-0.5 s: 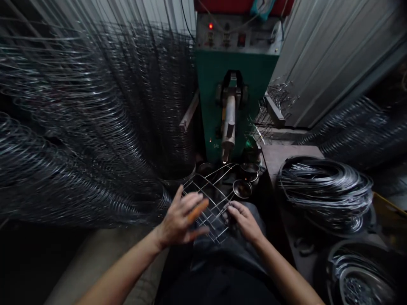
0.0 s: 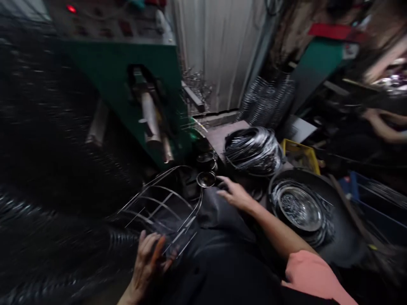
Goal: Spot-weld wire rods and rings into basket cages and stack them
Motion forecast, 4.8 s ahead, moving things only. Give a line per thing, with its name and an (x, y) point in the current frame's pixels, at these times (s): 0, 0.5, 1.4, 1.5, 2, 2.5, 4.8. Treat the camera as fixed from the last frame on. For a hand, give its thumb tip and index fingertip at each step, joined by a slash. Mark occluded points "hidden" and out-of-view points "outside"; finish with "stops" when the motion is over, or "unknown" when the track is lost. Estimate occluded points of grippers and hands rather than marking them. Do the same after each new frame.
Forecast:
wire basket cage with handle: (159, 219) (163, 218) (171, 216) (172, 215) (169, 215) (167, 208) outside
small wire piece: hidden (295, 208) (204, 182) (192, 178) (180, 174) (174, 165) hidden
right hand: (224, 192)/(221, 183) (297, 209)/(296, 209) (205, 183)/(207, 186) (193, 177)/(195, 181) (180, 172)/(183, 177) (173, 165)/(176, 169) unknown

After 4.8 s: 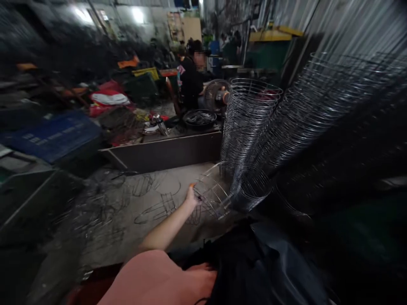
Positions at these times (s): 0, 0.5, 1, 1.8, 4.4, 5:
wire basket cage with handle: (213, 193) (195, 205) (195, 205) hidden hidden hidden
round wire basket cage: hidden hidden (253, 183) outside outside outside
left hand: (199, 181)/(202, 185) (181, 172)/(183, 175) (261, 188)/(258, 189) (325, 233)/(325, 230) (372, 275)/outside (359, 268)/(371, 290)

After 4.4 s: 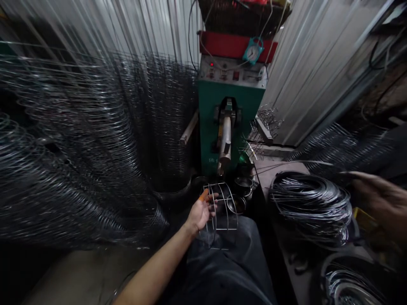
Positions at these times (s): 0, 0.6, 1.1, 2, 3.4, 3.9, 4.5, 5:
round wire basket cage: (220, 212) (214, 214) (213, 216) (205, 193) (210, 189) (209, 189) (209, 190) (209, 186)
curved wire handle rods: (321, 166) (230, 206) (231, 210) (234, 181) (237, 177) (237, 176) (237, 177) (239, 179)
left hand: (207, 189)/(218, 194) (203, 192)/(212, 195) (205, 200)/(214, 202) (206, 182)/(204, 183) (212, 179)/(210, 180) stops
right hand: (343, 183)/(333, 176) (246, 210)/(240, 210) (233, 207)/(233, 209) (244, 181)/(242, 182) (248, 178)/(246, 180) (248, 177)/(246, 180) (247, 180)/(244, 177) (249, 188)/(246, 182)

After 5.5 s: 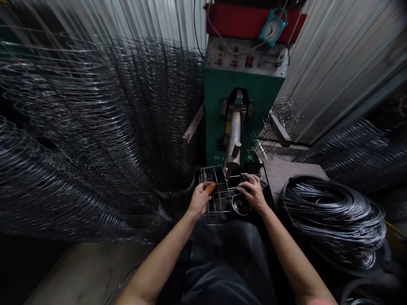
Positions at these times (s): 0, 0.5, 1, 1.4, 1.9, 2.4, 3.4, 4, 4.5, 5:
round wire basket cage: (215, 195) (214, 192) (215, 190) (211, 193) (205, 210) (199, 262) (207, 245) (206, 241) (210, 231) (214, 203)
curved wire handle rods: (242, 182) (240, 180) (239, 178) (246, 183) (247, 203) (245, 176) (256, 233) (258, 247) (239, 218) (237, 192)
left hand: (216, 184)/(214, 184) (216, 179)/(213, 180) (217, 175)/(213, 177) (211, 184)/(209, 182) (198, 209)/(197, 206) (181, 230)/(185, 231) (204, 268)/(194, 229) (202, 258)/(192, 226) (208, 237)/(199, 210) (213, 198)/(205, 183)
right hand: (238, 187)/(237, 187) (237, 182)/(236, 182) (236, 178)/(235, 179) (263, 191)/(271, 179) (258, 245)/(252, 237) (246, 272)/(240, 249) (282, 243)/(278, 237) (272, 247)/(270, 242) (255, 213)/(250, 214) (245, 187)/(245, 189)

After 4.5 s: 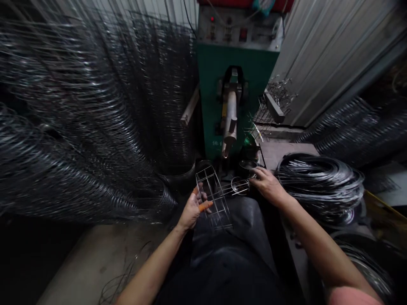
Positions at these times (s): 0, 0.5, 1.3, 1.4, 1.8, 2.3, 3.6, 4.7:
round wire basket cage: (212, 198) (215, 177) (218, 174) (218, 174) (218, 174) (218, 171) (217, 167) (211, 194)
curved wire handle rods: (238, 186) (235, 166) (238, 159) (238, 159) (238, 158) (238, 159) (235, 155) (242, 167)
left hand: (212, 202)/(202, 183) (214, 171)/(206, 161) (218, 164)/(209, 157) (217, 163)/(209, 157) (218, 163)/(210, 156) (218, 161)/(211, 157) (215, 155)/(209, 152) (202, 178)/(203, 174)
right hand: (252, 181)/(247, 183) (242, 161)/(243, 164) (240, 154)/(242, 157) (240, 154)/(242, 157) (240, 154)/(241, 157) (242, 162)/(242, 164) (230, 154)/(233, 156) (262, 171)/(261, 167)

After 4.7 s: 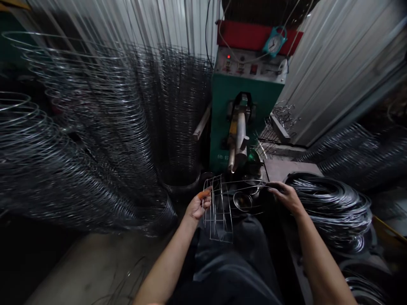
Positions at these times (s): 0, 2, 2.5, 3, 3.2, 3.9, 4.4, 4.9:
round wire basket cage: (218, 208) (226, 264) (229, 254) (231, 251) (232, 251) (233, 246) (230, 247) (228, 243)
curved wire handle rods: (249, 184) (231, 178) (233, 172) stops
left hand: (210, 192)/(211, 187) (222, 180)/(227, 178) unknown
right hand: (269, 189)/(267, 184) (244, 185)/(236, 178) (243, 178)/(237, 172) (241, 177)/(237, 175) (240, 176)/(237, 175) (240, 175)/(241, 179) (241, 174)/(243, 180) (244, 174)/(244, 184)

